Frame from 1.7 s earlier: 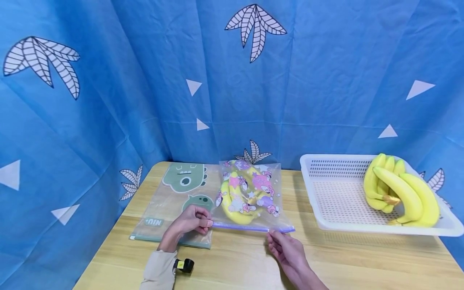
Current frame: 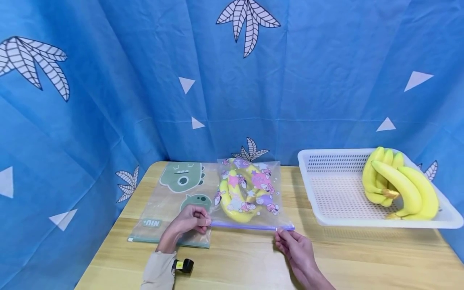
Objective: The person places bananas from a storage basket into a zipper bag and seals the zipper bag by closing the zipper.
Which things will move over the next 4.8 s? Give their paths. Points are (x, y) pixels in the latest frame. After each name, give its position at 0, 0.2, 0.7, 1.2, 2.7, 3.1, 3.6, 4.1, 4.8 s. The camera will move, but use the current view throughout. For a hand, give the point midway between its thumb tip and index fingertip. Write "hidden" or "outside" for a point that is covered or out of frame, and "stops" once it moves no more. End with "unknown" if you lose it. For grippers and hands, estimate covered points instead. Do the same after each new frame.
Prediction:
left hand: (207, 223) (208, 224) (209, 225) (209, 224) (264, 222) (264, 222) (263, 224) (264, 223) (239, 236)
right hand: (275, 232) (275, 232) (273, 232) (276, 231) (272, 230) (271, 230) (282, 228) (285, 227) (295, 229)

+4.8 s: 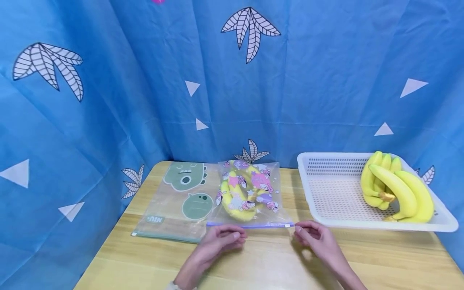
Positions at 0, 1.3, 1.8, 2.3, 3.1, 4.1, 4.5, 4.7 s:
green dinosaur zipper bag: (180, 200) (180, 200) (180, 196) (175, 189) (183, 183) (226, 193) (235, 189) (240, 189)
left hand: (239, 235) (175, 224) (171, 213) (143, 194) (164, 182) (229, 175) (235, 168) (240, 168)
right hand: (293, 229) (331, 221) (331, 223) (331, 223) (331, 223) (331, 223) (303, 211) (270, 207)

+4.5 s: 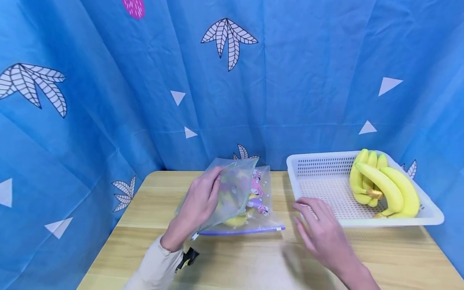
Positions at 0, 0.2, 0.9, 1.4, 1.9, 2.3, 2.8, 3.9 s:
green dinosaur zipper bag: (221, 195) (227, 194) (217, 192) (228, 197) (226, 195) (230, 195) (236, 195) (233, 192)
left hand: (221, 174) (225, 173) (199, 159) (215, 176) (201, 172) (212, 170) (215, 169) (216, 166)
right hand: (290, 212) (255, 211) (248, 212) (255, 206) (262, 210) (261, 212) (269, 217) (379, 173)

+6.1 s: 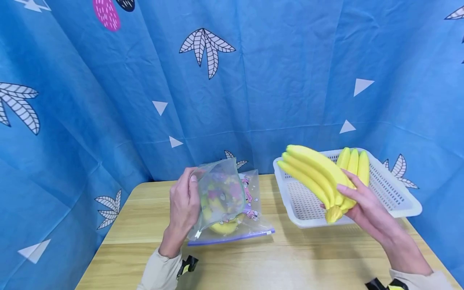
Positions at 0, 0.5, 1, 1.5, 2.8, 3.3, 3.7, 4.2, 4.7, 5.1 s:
green dinosaur zipper bag: (216, 197) (218, 199) (218, 201) (212, 209) (179, 216) stops
large yellow banana bunch: (320, 177) (270, 184) (240, 193) (221, 198) (188, 206) (179, 209) (177, 209) stops
left hand: (195, 173) (201, 173) (203, 172) (200, 173) (170, 182) (160, 183) (162, 184) stops
right hand: (335, 179) (284, 181) (237, 186) (216, 194) (196, 196) (186, 198) (204, 203) (268, 179) (337, 182) (346, 192)

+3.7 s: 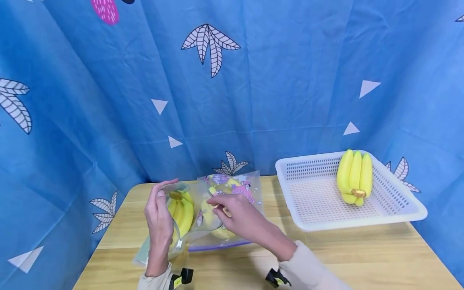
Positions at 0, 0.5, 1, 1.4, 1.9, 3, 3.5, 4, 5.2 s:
green dinosaur zipper bag: (179, 219) (178, 219) (178, 219) (178, 220) (176, 221) (177, 220) (177, 221) (177, 221) (168, 225)
large yellow banana bunch: (180, 214) (179, 215) (179, 215) (179, 214) (178, 214) (180, 214) (179, 214) (179, 214) (170, 212)
banana bunch with green tips and orange stem: (355, 177) (355, 177) (355, 177) (354, 175) (349, 180) (339, 185) (327, 186) (299, 191) (203, 217)
right hand: (207, 207) (274, 182) (343, 185) (351, 195) (350, 191) (355, 181) (344, 184) (325, 189) (224, 198)

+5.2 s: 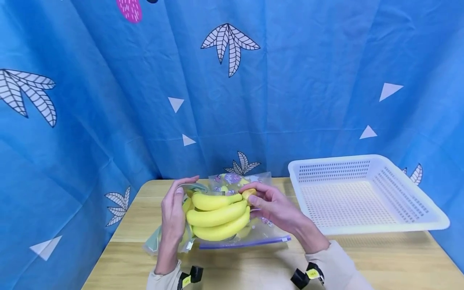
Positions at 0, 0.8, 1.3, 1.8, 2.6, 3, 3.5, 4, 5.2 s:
green dinosaur zipper bag: (183, 222) (188, 220) (189, 220) (188, 218) (182, 215) (178, 212) (166, 215) (164, 219) (164, 226)
large yellow banana bunch: (186, 209) (191, 205) (193, 205) (191, 207) (167, 218) (161, 214) (153, 213) stops
banana bunch with green tips and orange stem: (219, 215) (216, 228) (212, 226) (203, 224) (195, 223) (190, 220) (183, 227) (173, 234) (166, 236)
left hand: (183, 184) (188, 184) (190, 185) (188, 185) (189, 185) (189, 188) (187, 207) (184, 231) (141, 270)
right hand: (240, 198) (231, 213) (218, 202) (203, 206) (200, 209) (192, 216) (193, 223) (191, 239) (179, 277)

